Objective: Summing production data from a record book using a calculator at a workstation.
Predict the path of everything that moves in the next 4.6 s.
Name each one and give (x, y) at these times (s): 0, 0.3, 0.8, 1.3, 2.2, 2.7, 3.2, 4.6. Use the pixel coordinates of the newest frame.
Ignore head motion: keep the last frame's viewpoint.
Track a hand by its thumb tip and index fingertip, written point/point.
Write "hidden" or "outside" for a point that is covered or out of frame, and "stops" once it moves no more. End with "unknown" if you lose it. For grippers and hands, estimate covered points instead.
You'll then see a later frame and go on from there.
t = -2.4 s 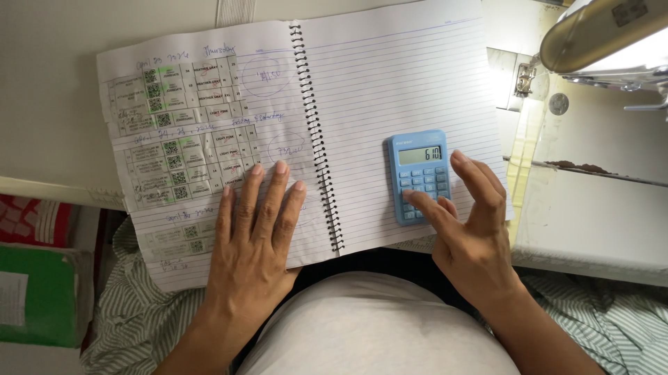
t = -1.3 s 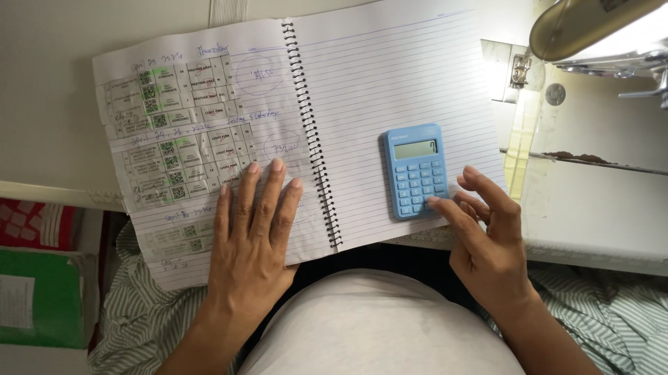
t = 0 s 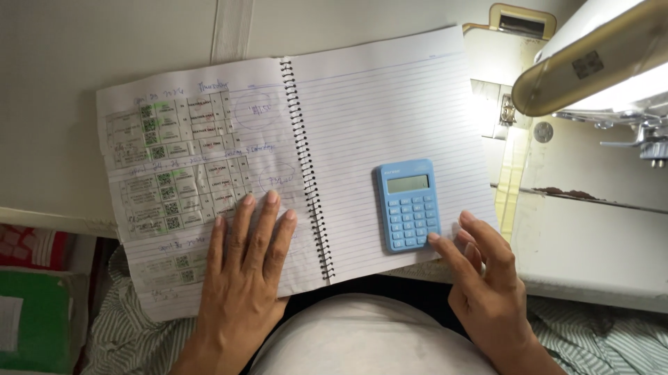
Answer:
left hand: (275, 281)/(290, 214) (322, 311)/(287, 214) (292, 207)/(266, 155) (306, 184)/(272, 138) (310, 184)/(277, 143) stops
right hand: (472, 253)/(436, 238) (472, 247)/(457, 236) (462, 243)/(449, 235) (447, 249)/(423, 239) (437, 238)/(404, 230) (447, 241)/(410, 238) (441, 240)/(400, 239) (445, 237)/(418, 229)

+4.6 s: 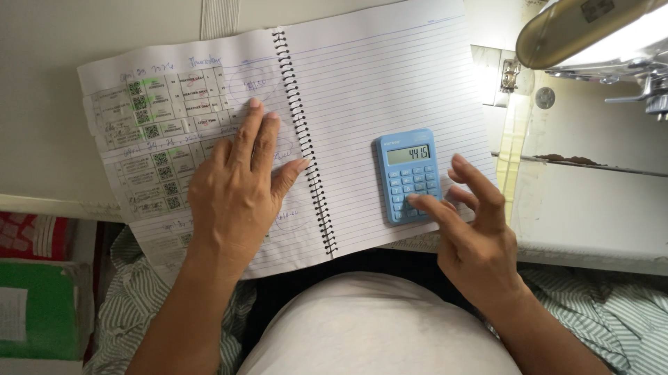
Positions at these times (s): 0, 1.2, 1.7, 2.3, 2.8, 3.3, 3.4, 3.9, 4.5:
light blue calculator: (410, 176) (402, 163) (414, 157) (467, 172) (529, 184) (587, 185) (581, 184) (569, 188) (575, 184)
spiral-bound record book: (303, 144) (303, 144) (288, 146) (288, 146) (311, 159) (315, 123) (312, 127) (302, 136) (302, 136)
left hand: (307, 160)/(274, 118) (221, 289)/(200, 251) (181, 280)/(198, 271) (174, 257)/(204, 246) (412, 198)/(445, 253) (401, 189)/(432, 142) (407, 194)/(436, 150) (376, 237)/(412, 192) (431, 240)/(450, 229)
right hand: (450, 208)/(421, 200) (387, 214)/(426, 160) (413, 206)/(441, 151) (466, 222)/(519, 160) (518, 234)/(593, 180) (561, 233)/(664, 191) (554, 230)/(653, 192) (539, 219)/(611, 194) (556, 219)/(617, 199)

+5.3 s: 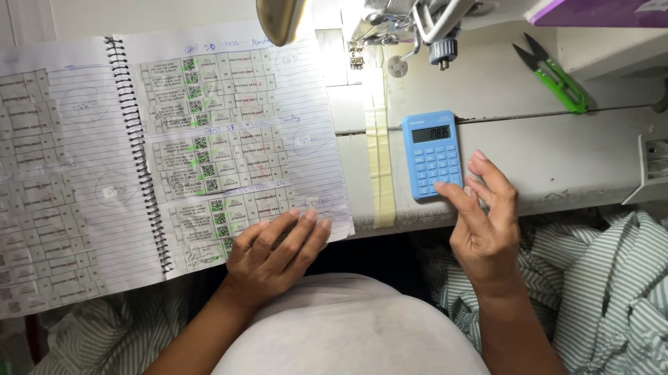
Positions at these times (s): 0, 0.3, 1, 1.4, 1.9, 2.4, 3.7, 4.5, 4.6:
left hand: (320, 235)/(328, 224) (324, 229)/(331, 220) (322, 225)/(329, 219) (324, 224)/(329, 219) (326, 223)/(332, 216) (328, 224)/(334, 218) (328, 221)/(334, 214) (352, 213)/(320, 161) (353, 213)/(322, 161)
right hand: (473, 189)/(440, 184) (473, 185)/(439, 182) (482, 183)/(451, 179) (486, 180)/(446, 176) (479, 177)/(434, 167) (478, 189)/(445, 189) (503, 184)/(461, 175) (493, 192)/(469, 182) (492, 193)/(463, 183)

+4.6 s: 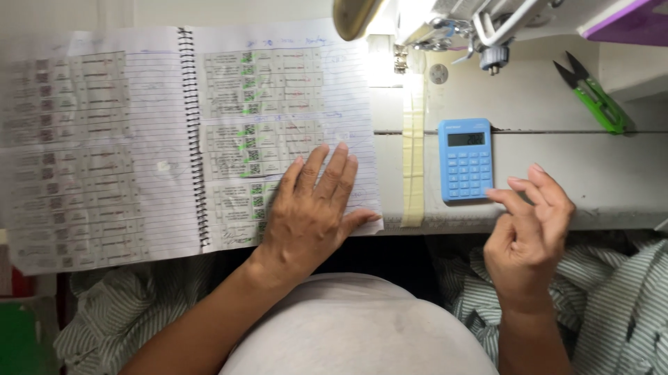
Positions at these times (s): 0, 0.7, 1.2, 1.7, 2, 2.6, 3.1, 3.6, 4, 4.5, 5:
left hand: (380, 213)/(354, 159) (382, 215)/(357, 158) (383, 215)/(358, 157) (384, 215)/(359, 159) (382, 217)/(356, 160) (381, 216)/(356, 160) (385, 216)/(360, 159) (384, 215)/(359, 159) (379, 219)/(352, 159) (375, 158)/(340, 87) (382, 155)/(351, 93)
right hand: (523, 205)/(494, 192) (511, 193)/(473, 189) (510, 184)/(477, 174) (514, 183)/(475, 174) (511, 187)/(472, 179) (503, 192)/(468, 191) (532, 195)/(500, 187) (534, 198)/(494, 186) (534, 198)/(506, 181) (520, 191)/(495, 181) (522, 200)/(486, 187)

